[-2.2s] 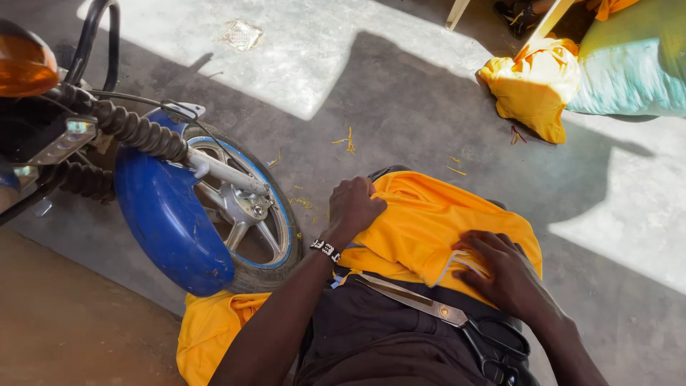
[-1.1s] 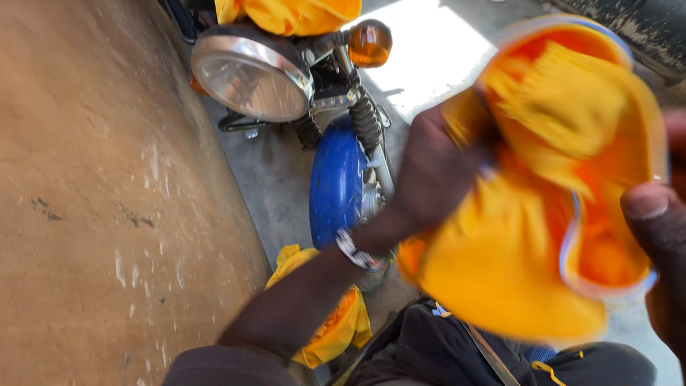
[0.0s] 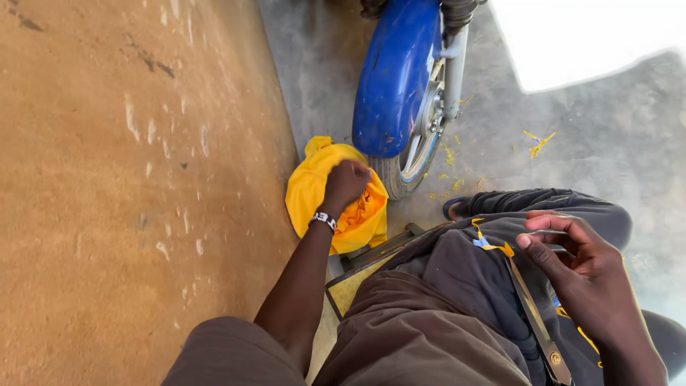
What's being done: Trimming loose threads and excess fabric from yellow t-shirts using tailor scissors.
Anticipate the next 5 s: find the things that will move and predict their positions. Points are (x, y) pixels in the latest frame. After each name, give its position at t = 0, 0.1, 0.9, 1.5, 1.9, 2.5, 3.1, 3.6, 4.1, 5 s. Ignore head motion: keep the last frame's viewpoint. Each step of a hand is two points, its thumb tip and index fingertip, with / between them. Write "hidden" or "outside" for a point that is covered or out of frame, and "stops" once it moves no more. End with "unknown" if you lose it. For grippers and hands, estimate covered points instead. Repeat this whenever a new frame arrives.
yellow t-shirt: hidden hidden (322, 206) (461, 109) outside (536, 263) (521, 248) (523, 252) (513, 249) outside
black-handled tailor scissors: (551, 352) (551, 352) (551, 352) (551, 352) (551, 352) (551, 352) (534, 341) outside (616, 252) (657, 261)
left hand: (367, 173)/(366, 179) (354, 211)/(351, 204) (296, 196)/(297, 193) (562, 97)/(603, 16) outside (519, 222)/(538, 209) (526, 238)/(526, 239) (523, 232)/(519, 230) (546, 224)/(554, 224) outside
right hand: (523, 247)/(525, 233) (512, 250)/(515, 237) (505, 244)/(506, 232) (407, 262)/(436, 184) (665, 277)/(673, 265) outside outside/(538, 372) outside (529, 278)/(555, 277) outside

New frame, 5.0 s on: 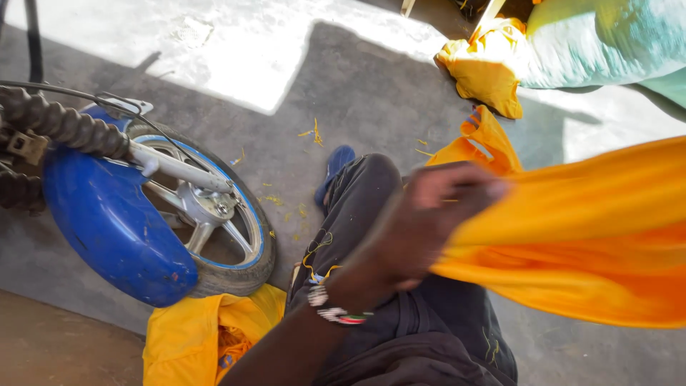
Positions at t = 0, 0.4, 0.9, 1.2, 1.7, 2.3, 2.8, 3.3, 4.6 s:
yellow t-shirt: (557, 231) (412, 237) (421, 242) (420, 243) (418, 243) (417, 241) (414, 242) (412, 242) (410, 238)
black-handled tailor scissors: (413, 170) (426, 160) (469, 203) (471, 218) (441, 215) (467, 215) (462, 214) (457, 208) (442, 164)
left hand: (487, 193)/(491, 208) (350, 226)/(350, 206) (360, 206)/(363, 206) (344, 201)/(348, 199) (345, 201)/(346, 200) (347, 195)/(352, 196) (343, 199)/(347, 199) (307, 196)/(299, 171) (321, 180)/(313, 185)
right hand: (573, 180)/(590, 175) (427, 212)/(456, 204) (487, 263)/(522, 249) (495, 278)/(531, 263) (478, 263)/(510, 249) (499, 274)/(532, 251) (498, 269)/(530, 249) (492, 260)/(522, 244) (450, 223)/(479, 215)

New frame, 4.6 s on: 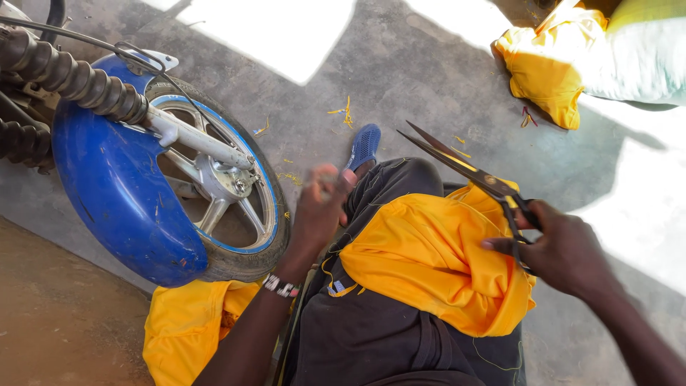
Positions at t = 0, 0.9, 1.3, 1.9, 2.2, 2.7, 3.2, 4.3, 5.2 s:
yellow t-shirt: (439, 255) (439, 250) (443, 251) (440, 252) (442, 253) (444, 253) (453, 258) stops
black-handled tailor scissors: (491, 182) (521, 213) (505, 212) (499, 212) (500, 212) (497, 213) (513, 234) (506, 243) (490, 231)
left hand: (354, 183)/(343, 185) (364, 224)/(357, 190) (406, 222)/(410, 214) (391, 201)/(399, 202) (403, 220)/(413, 207) (403, 225)/(407, 215) (392, 214)/(392, 217) (382, 217)/(385, 210) (371, 208)/(374, 207)
right hand: (488, 248)/(522, 244) (516, 278)/(522, 264) (503, 275)/(513, 258) (501, 276)/(510, 258) (503, 275)/(511, 257) (504, 275)/(518, 252) (529, 301)/(565, 299) (534, 305)/(577, 296) (521, 288)/(546, 279)

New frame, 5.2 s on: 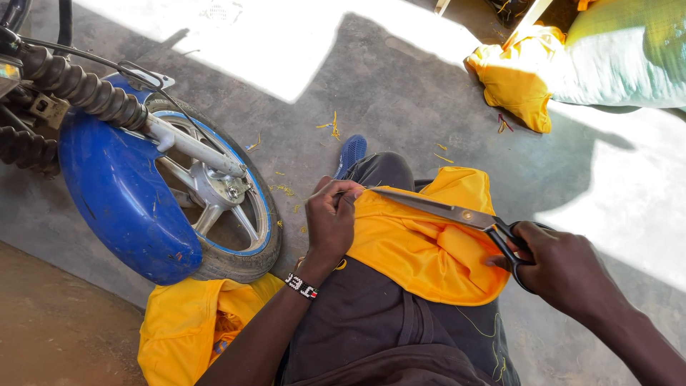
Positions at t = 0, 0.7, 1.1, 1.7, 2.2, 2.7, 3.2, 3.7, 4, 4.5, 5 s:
yellow t-shirt: (431, 238) (431, 244) (433, 245) (427, 241) (421, 240) (498, 213) (433, 198) (419, 192) (422, 184) (424, 187) (425, 189)
black-handled tailor scissors: (467, 216) (481, 228) (471, 224) (446, 212) (405, 152) outside (479, 223) (494, 236) (516, 268) (507, 270) (496, 266)
left hand: (357, 195)/(359, 194) (371, 207)/(376, 204) (370, 202)/(370, 198) (338, 191)/(343, 186) (346, 207)/(342, 203) (378, 163)/(387, 144) (378, 206)/(373, 193) (462, 251)/(452, 236) (450, 241)/(448, 232) (446, 249)/(437, 218) (448, 252)/(437, 217)
right hand: (498, 265)/(520, 255) (510, 282)/(549, 274) (525, 273)/(536, 253) (484, 257)/(498, 236) (431, 194)/(441, 185) (671, 269)/outside (465, 272)/(491, 271) (478, 293)/(501, 292) (518, 333)/(543, 329) (510, 339)/(546, 333) (500, 334)/(538, 328)

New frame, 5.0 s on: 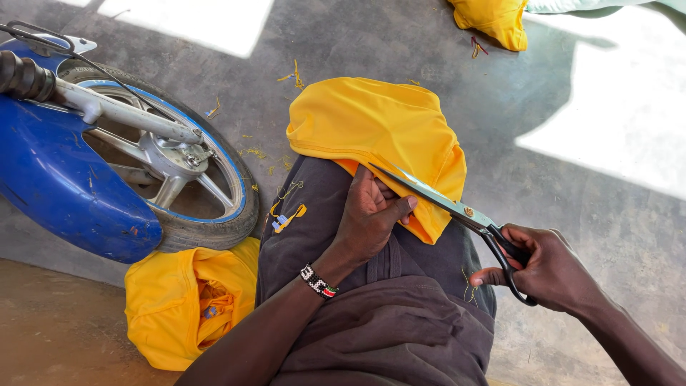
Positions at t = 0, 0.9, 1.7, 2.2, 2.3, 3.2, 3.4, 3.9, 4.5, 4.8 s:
yellow t-shirt: (381, 139) (385, 147) (386, 147) (385, 152) (385, 152) (385, 155) (385, 153) (382, 157) stops
black-handled tailor scissors: (468, 213) (466, 217) (448, 206) (448, 202) (446, 204) (430, 201) (424, 198) (419, 203) (417, 208) (412, 203)
left hand: (411, 204)/(398, 169) (391, 195)/(385, 174) (399, 204)/(376, 157) (374, 183)/(368, 159) (369, 183)/(362, 160) (367, 189)/(355, 150) (368, 190)/(354, 152) (357, 190)/(348, 159) (348, 190)/(338, 152) (354, 195)/(343, 155)
right hand: (476, 282)/(514, 271) (471, 285)/(510, 276) (452, 282)/(496, 265) (455, 271)/(493, 260) (451, 277)/(491, 263) (429, 277)/(468, 254) (428, 272)/(470, 256) (421, 279)/(458, 256) (417, 284)/(455, 259) (415, 279)/(454, 260)

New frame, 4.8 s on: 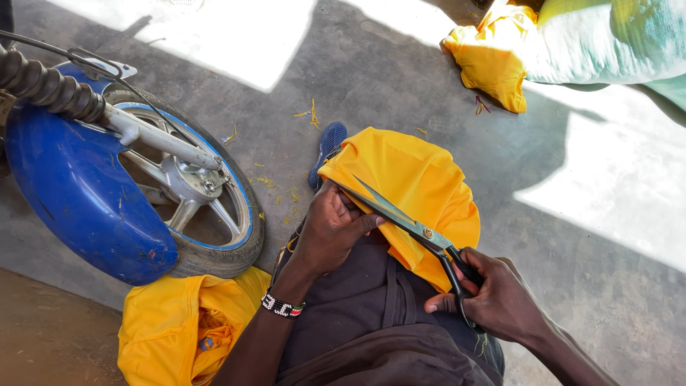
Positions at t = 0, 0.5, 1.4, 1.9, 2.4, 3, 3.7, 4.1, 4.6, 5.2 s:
yellow t-shirt: (405, 191) (408, 190) (411, 191) (416, 194) (411, 198) (416, 207) (411, 197) stops
black-handled tailor scissors: (428, 234) (423, 227) (434, 237) (430, 234) (439, 214) (459, 165) (450, 195) (438, 193) (439, 197) (457, 220)
left hand: (378, 222)/(370, 184) (390, 231)/(376, 182) (380, 226)/(369, 178) (386, 230)/(373, 181) (398, 223)/(386, 186) (387, 210)/(373, 195) (333, 198)/(336, 171) (370, 209)/(378, 200) (349, 200)/(354, 205) (346, 207)/(349, 203)
right hand: (427, 308)/(466, 292) (423, 304)/(463, 285) (434, 313)/(472, 294) (431, 302)/(465, 292) (437, 282)/(464, 278) (435, 231)/(455, 227) (445, 249)/(452, 239) (434, 248)/(442, 239) (443, 253)/(457, 244) (461, 276)/(491, 267)

